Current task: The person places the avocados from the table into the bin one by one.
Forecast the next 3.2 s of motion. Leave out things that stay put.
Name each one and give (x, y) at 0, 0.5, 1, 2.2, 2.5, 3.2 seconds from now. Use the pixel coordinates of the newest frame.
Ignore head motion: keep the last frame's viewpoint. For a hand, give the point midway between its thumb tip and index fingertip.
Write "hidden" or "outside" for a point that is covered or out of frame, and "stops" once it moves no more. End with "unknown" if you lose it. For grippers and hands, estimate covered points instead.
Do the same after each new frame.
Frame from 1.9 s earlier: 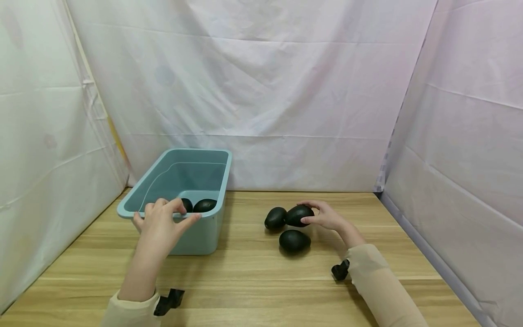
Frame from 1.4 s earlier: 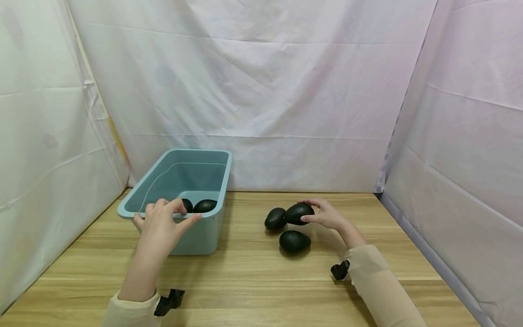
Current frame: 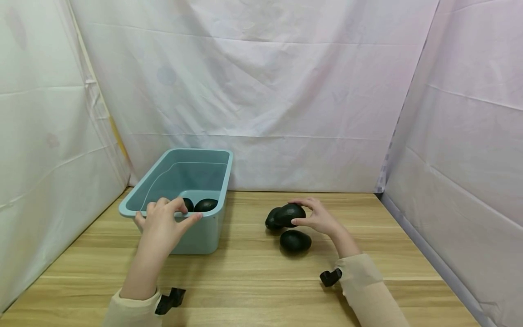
dark avocado: (290, 214) (286, 213) (282, 210) (265, 198) (260, 196) (251, 190)
right hand: (291, 213) (288, 212) (284, 208) (266, 195) (261, 193) (252, 186)

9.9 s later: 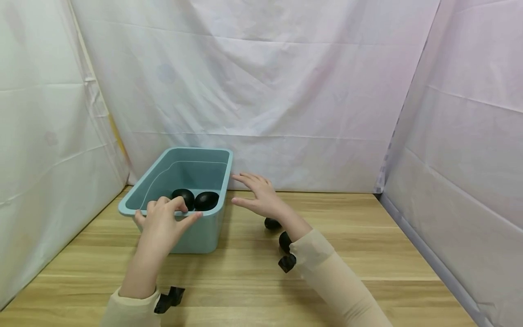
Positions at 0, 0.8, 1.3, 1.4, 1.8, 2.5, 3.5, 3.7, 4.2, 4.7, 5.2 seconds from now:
right hand: (232, 188) (248, 194) (258, 200) (262, 201) (269, 205) (281, 213) (295, 222) (296, 223) (299, 227) (299, 231) (298, 235)

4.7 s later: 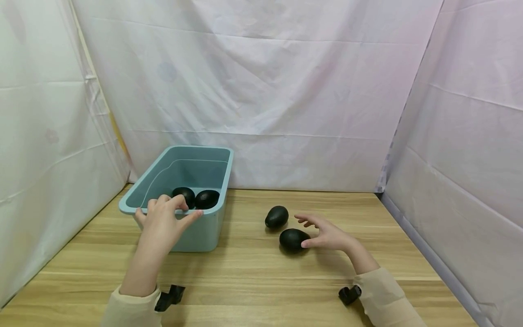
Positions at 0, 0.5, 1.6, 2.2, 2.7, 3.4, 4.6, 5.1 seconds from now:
dark avocado: (295, 240) (295, 240) (295, 239) (295, 239) (295, 236) (295, 233) (291, 217) (286, 211)
right hand: (299, 231) (299, 234) (294, 240) (293, 241) (293, 238) (293, 234) (288, 218) (285, 211)

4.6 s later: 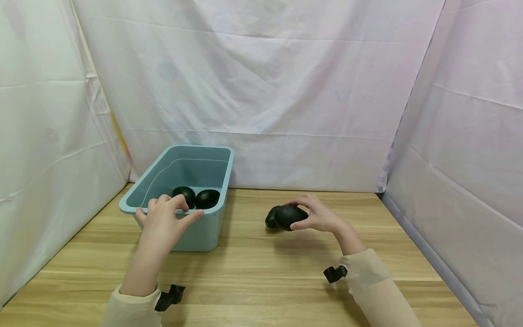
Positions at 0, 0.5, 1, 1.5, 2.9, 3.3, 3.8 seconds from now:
dark avocado: (291, 217) (287, 211) (283, 204) (275, 199) (248, 186) (240, 184) (231, 181)
right hand: (288, 218) (285, 211) (280, 204) (272, 199) (244, 184) (236, 184) (227, 179)

